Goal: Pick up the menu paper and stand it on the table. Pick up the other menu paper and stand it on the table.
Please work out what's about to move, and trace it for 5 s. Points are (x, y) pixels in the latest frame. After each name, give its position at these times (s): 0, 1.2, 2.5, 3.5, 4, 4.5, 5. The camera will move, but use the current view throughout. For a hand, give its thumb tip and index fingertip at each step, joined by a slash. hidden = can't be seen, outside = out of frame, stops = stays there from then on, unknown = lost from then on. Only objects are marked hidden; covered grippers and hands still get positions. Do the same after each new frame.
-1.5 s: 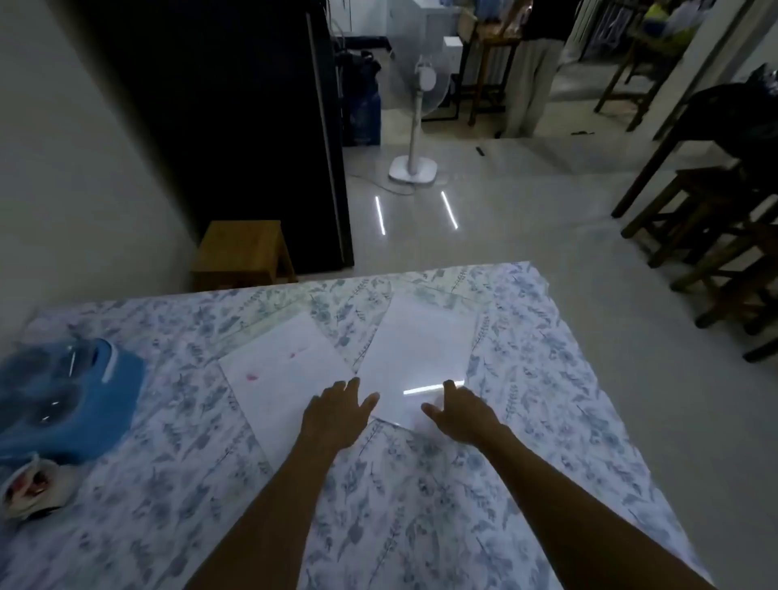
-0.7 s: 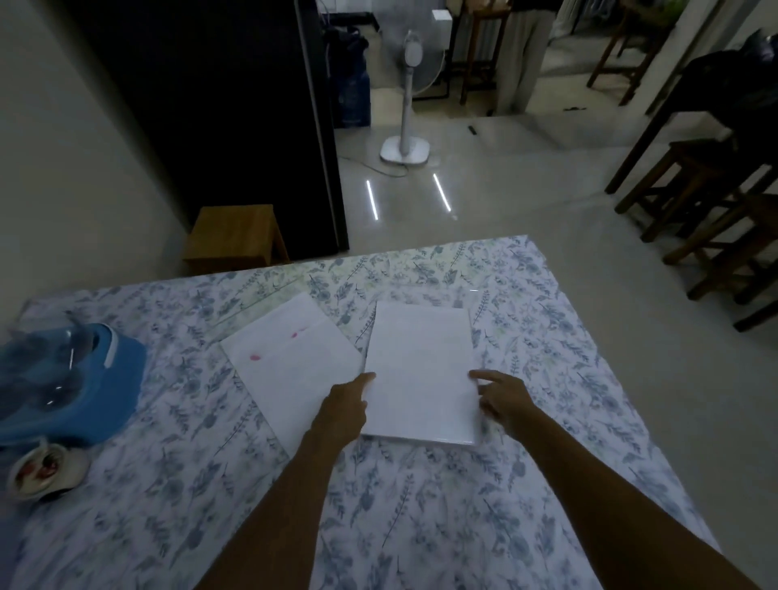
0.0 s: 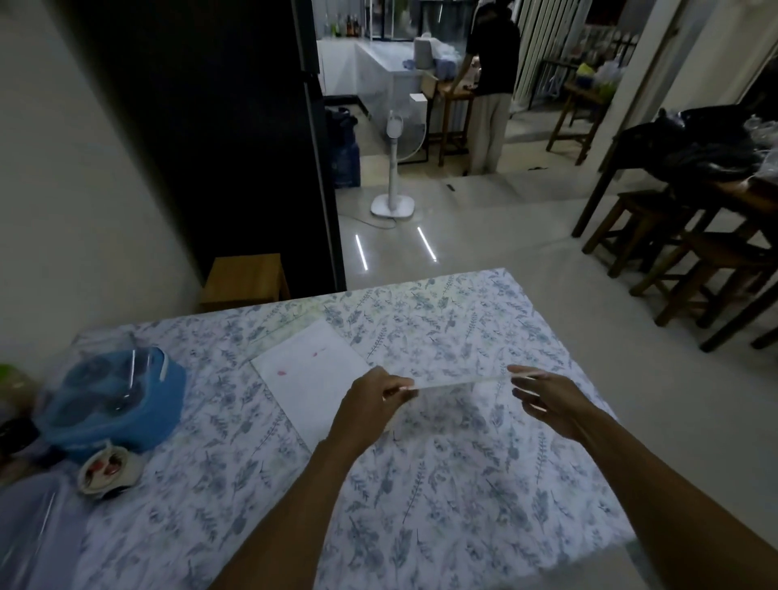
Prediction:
Thai food menu in clear stand: (459, 384) (436, 315) stops
Chinese food menu in clear stand: (314, 380) (314, 380) (320, 383) (293, 425) (277, 417) (278, 363) (280, 362)
left hand: (415, 390)/(413, 383) (396, 317)/(392, 313) (319, 408)/(303, 411) (207, 470)/(218, 456) (202, 404)/(206, 404) (208, 351)/(213, 349) (230, 388)/(230, 382)
right hand: (513, 380)/(508, 374) (474, 319)/(475, 316) (355, 401)/(364, 379) (358, 416)/(351, 411) (337, 372)/(335, 373) (330, 325)/(328, 326) (328, 352)/(334, 355)

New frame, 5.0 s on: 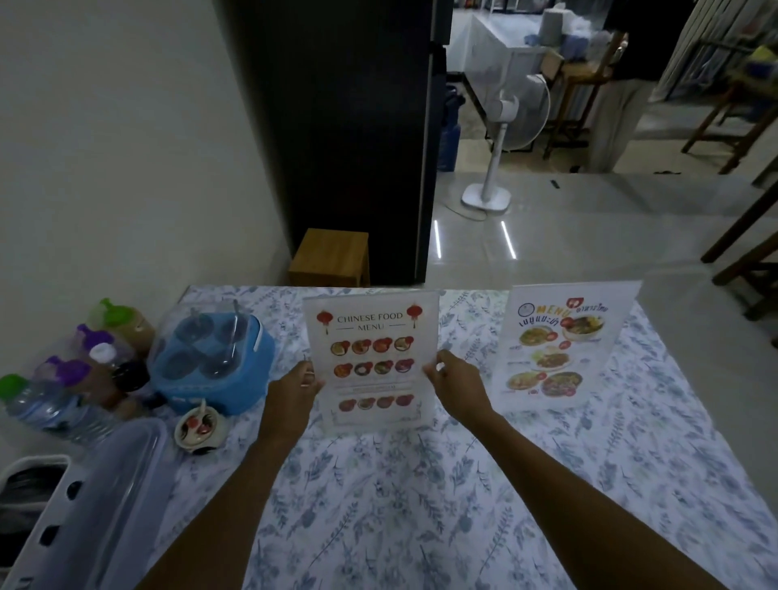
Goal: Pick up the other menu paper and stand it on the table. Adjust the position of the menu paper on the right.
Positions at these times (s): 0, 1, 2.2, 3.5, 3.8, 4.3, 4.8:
Thai food menu in clear stand: (559, 348) (559, 348) (553, 338) (628, 280) (622, 268) stops
left hand: (322, 380)/(322, 373) (381, 410)/(359, 395) (535, 369)/(491, 349) (605, 299)/(584, 282) (599, 287)/(582, 269) (596, 280)/(576, 262) (598, 286)/(571, 275)
right hand: (427, 363)/(432, 367) (476, 406)/(482, 389) (600, 373)/(605, 355) (664, 309)/(664, 300) (658, 295)/(661, 289) (655, 288)/(658, 281) (658, 291)/(665, 288)

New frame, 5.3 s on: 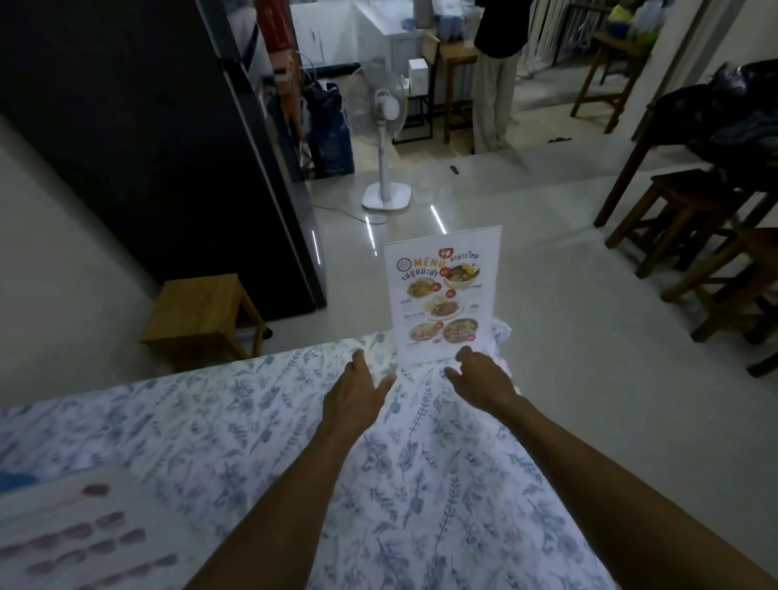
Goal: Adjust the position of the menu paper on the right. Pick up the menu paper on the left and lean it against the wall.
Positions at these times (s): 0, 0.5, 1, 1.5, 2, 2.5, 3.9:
Chinese food menu in clear stand: (85, 541) (85, 541) (85, 541) (105, 529) (107, 471) (82, 390) outside
left hand: (394, 370)/(357, 348) (290, 509)/(264, 459) outside outside/(22, 575) (30, 534)/(33, 507) (2, 434)/outside outside
right hand: (446, 366)/(461, 359) (336, 464)/(359, 443) outside/(193, 541) (170, 556)/(189, 526) (170, 499)/(172, 484) (131, 423)/(135, 410) outside

